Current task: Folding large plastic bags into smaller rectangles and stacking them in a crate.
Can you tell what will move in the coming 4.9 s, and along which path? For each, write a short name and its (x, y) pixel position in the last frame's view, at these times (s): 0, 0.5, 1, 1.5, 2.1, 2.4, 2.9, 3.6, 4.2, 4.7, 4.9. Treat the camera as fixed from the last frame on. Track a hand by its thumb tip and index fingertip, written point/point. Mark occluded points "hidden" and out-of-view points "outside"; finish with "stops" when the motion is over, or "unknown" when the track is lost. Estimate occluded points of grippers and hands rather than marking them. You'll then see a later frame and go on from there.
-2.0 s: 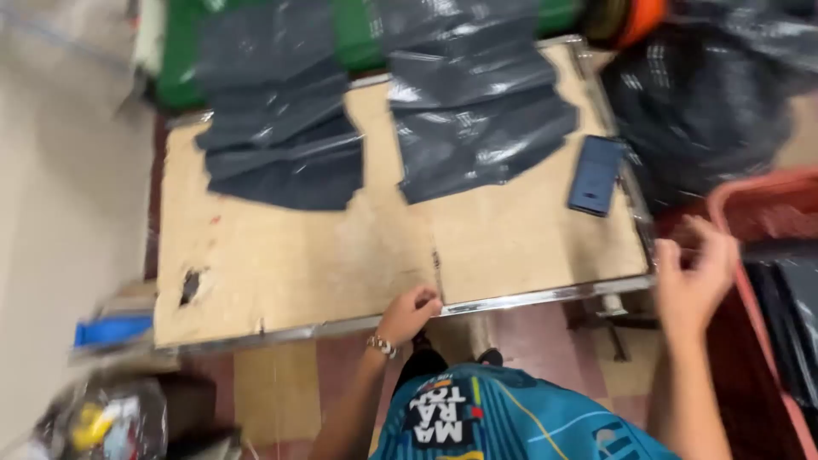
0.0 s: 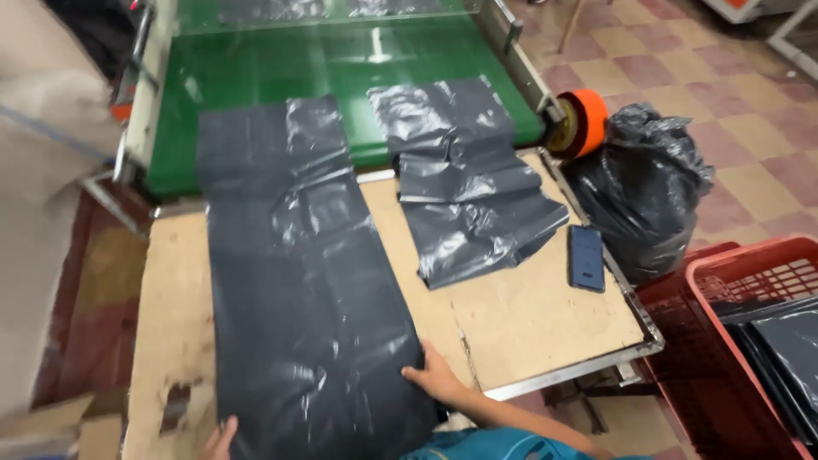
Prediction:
dark gray plastic bag: (307, 281) (290, 362) (270, 451) (304, 299) (294, 295) (286, 302) (312, 354) (310, 348) (326, 381) (244, 384) (244, 384)
dark gray plastic bag: (463, 179) (463, 179) (463, 179) (463, 179) (463, 179) (463, 179) (463, 179) (463, 179) (463, 179) (472, 199) (465, 193)
left hand: (237, 420)/(219, 412) outside outside (221, 278)/(208, 281) (259, 273)/(244, 263) (213, 276)/(270, 278) (219, 350)/(199, 340) (266, 450)/(250, 437) (256, 393)/(251, 391) (360, 312)/(356, 311) (437, 275)/(425, 285)
right hand: (404, 371)/(409, 339) (425, 409)/(414, 392) (468, 385)/(469, 379) (366, 230)/(372, 229) (341, 224)/(354, 213) (337, 245)/(340, 233) (403, 340)/(389, 345) (305, 426)/(293, 379) (368, 406)/(359, 407) (564, 235)/(573, 227) (552, 224)/(569, 213)

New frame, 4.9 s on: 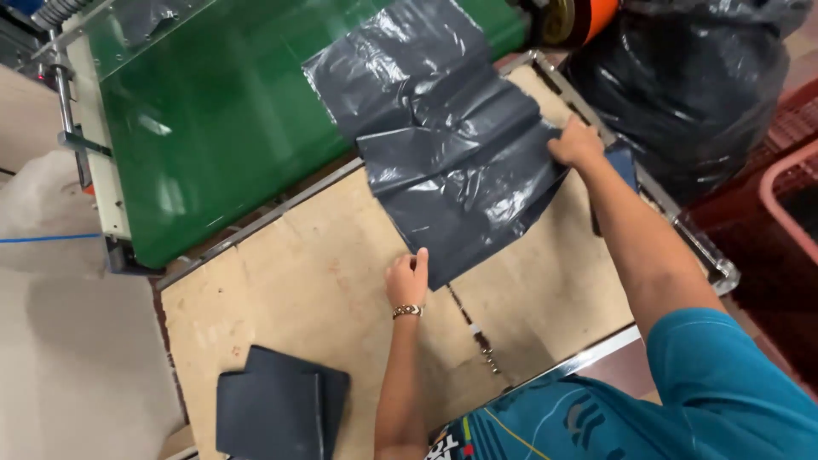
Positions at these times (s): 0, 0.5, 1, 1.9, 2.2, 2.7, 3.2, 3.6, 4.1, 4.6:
dark gray plastic bag: (441, 134) (434, 147) (461, 220) (509, 408) (468, 254) (467, 251) (464, 243) (487, 293) (480, 296) (514, 311)
left hand: (423, 253)/(417, 264) (433, 274)/(423, 279) (378, 337)/(372, 317) outside (341, 246)/(338, 250) (364, 232)/(346, 228) (431, 225)/(441, 225) (368, 281)/(381, 279) (432, 367)/(414, 357) (502, 342)/(500, 350)
right hand: (550, 141)/(570, 118) (555, 163)/(537, 124) (599, 215)/(580, 196) unknown

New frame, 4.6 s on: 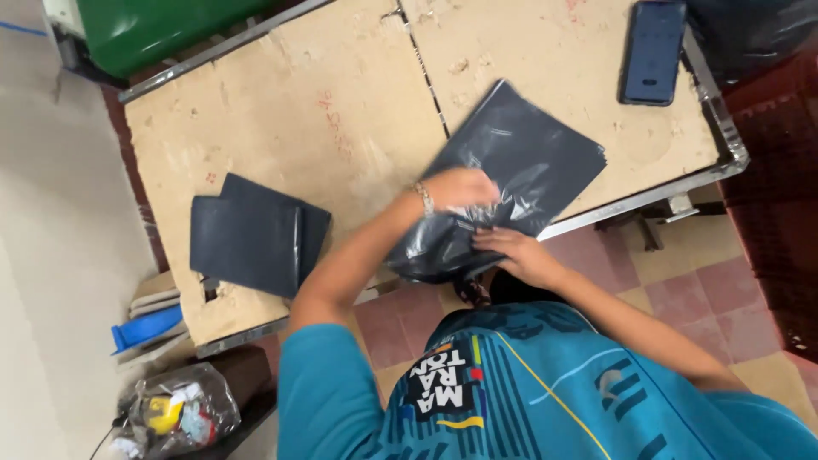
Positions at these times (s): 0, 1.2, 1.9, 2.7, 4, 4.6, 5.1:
dark gray plastic bag: (258, 236) (267, 226) (297, 219) hidden hidden hidden hidden
dark gray plastic bag: (501, 179) (470, 166) (330, 198) (270, 237) outside outside outside
left hand: (486, 194)/(482, 205) (193, 212)/(178, 210) (223, 216)/(217, 219) (242, 204)/(224, 194) outside outside outside
right hand: (491, 256)/(479, 240) (510, 156)/(510, 150) (347, 203)/(358, 177) (303, 244)/(317, 202) outside outside outside

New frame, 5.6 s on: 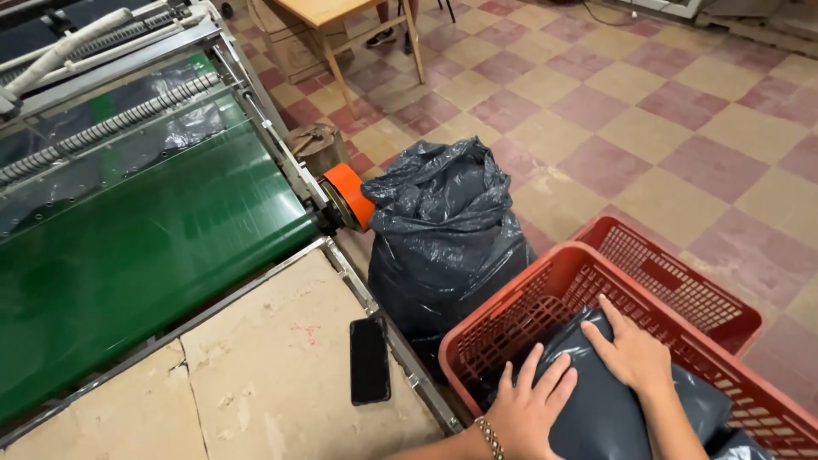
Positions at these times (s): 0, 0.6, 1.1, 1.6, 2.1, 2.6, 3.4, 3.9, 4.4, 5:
dark gray plastic bag: hidden hidden hidden (112, 208) (152, 268) outside (173, 408) stops
left hand: outside/(575, 371) outside/(577, 378) (167, 439)/(184, 442) (20, 424)/(64, 409) outside outside outside outside outside outside
right hand: (583, 322)/(601, 298) (590, 326)/(603, 300) (432, 324)/(438, 314) (228, 319)/(214, 327) (217, 335)/(227, 339) outside outside outside outside/(121, 432) (30, 446)/(34, 441)

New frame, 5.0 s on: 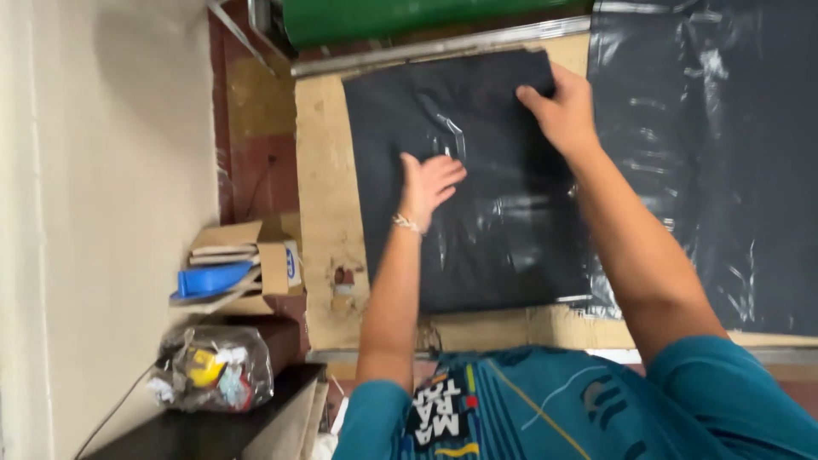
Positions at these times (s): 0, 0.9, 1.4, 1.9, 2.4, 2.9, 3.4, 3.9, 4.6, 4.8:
dark gray plastic bag: (470, 185) (470, 254) (499, 290) (445, 264) (429, 269) stops
dark gray plastic bag: (716, 153) (716, 153) (716, 153) (716, 153) (753, 161) (784, 198) outside outside (696, 184) (705, 178)
left hand: (409, 163)/(454, 162) (409, 320)/(403, 314) (438, 233)/(457, 274) (403, 247)/(390, 243) (614, 277)/(587, 266) (622, 298)/(599, 258) (660, 323)/(655, 312) (670, 398)/(647, 387) (580, 162)/(558, 153) (688, 174)/(685, 145)
right hand: (524, 97)/(533, 93) (463, 323)/(449, 294) (501, 342)/(491, 347) (636, 324)/(624, 316) (812, 277)/outside outside outside outside (796, 78)/outside (777, 84)/outside

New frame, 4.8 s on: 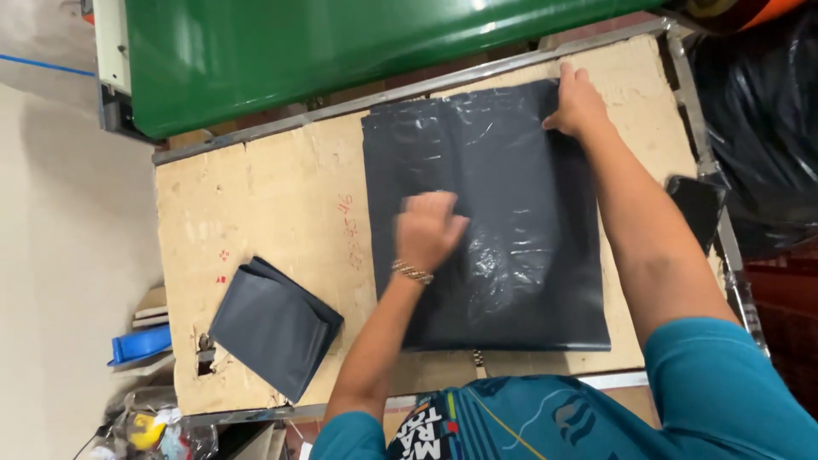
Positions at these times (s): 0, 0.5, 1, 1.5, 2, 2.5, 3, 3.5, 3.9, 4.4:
dark gray plastic bag: (486, 220) (471, 279) (471, 290) (472, 295) (479, 293) (476, 309) (520, 310) (521, 305) (452, 351) (234, 342)
left hand: (459, 221)/(448, 197) (364, 209)/(411, 215) (390, 246)/(381, 232) (471, 330)/(456, 287) (448, 294)/(424, 250) (435, 377)/(424, 369) (459, 258)/(449, 269) (480, 264)/(465, 250) (369, 391)/(347, 380) (214, 304)/(199, 304)
right hand: (545, 127)/(563, 72) (562, 279)/(559, 280) (574, 332)/(558, 323) (455, 335)/(472, 284) (488, 262)/(510, 222) (442, 377)/(441, 347) (548, 353)/(542, 349) (539, 351)/(541, 346) (445, 350)/(452, 324) (285, 361)/(294, 357)

